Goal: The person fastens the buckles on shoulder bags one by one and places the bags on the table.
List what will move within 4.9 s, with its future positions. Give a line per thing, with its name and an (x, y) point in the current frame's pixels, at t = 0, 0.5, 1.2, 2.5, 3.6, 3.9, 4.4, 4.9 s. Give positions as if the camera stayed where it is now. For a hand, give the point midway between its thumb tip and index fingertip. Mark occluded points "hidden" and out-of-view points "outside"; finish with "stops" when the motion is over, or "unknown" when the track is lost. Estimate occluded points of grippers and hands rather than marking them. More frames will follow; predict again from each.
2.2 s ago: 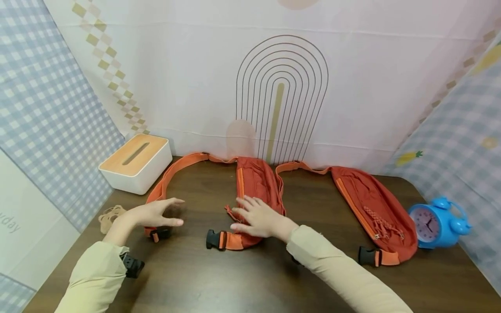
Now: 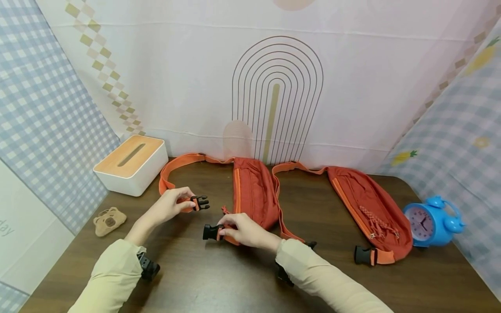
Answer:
left hand: (198, 202) (198, 201) (199, 206) (202, 214) (205, 215) (204, 215) (206, 214) (208, 212)
right hand: (220, 232) (222, 223) (227, 218) stops

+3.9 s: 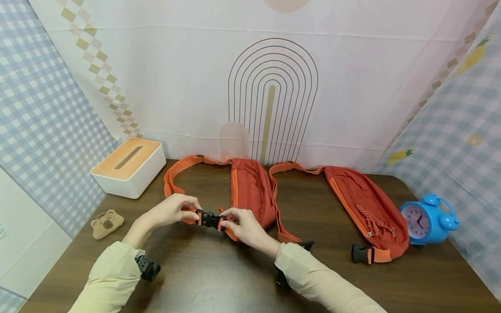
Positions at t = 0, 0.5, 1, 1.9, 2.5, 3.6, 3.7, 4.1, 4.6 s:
left hand: (202, 216) (204, 215) (205, 213) (207, 214) (207, 216) (203, 225) stops
right hand: (222, 220) (223, 220) (223, 217) (223, 217) (222, 219) (241, 207) (250, 204) (293, 204) (340, 238)

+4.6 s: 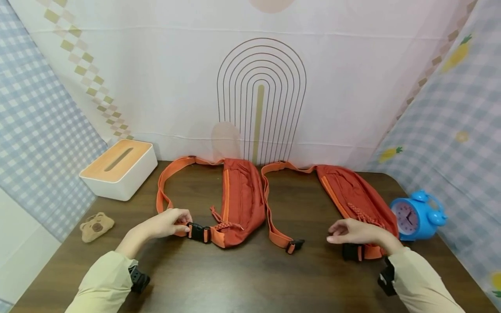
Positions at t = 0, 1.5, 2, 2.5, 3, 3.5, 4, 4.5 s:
left hand: (192, 227) (284, 228) (295, 245) (299, 245) (306, 240) (307, 237) stops
right hand: (330, 236) (350, 250) (350, 250) (346, 249) (341, 247) (334, 245) (330, 243) (325, 241)

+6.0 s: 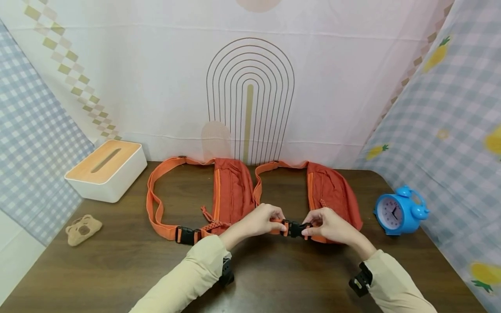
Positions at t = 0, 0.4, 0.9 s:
right hand: (303, 231) (302, 231) (296, 238)

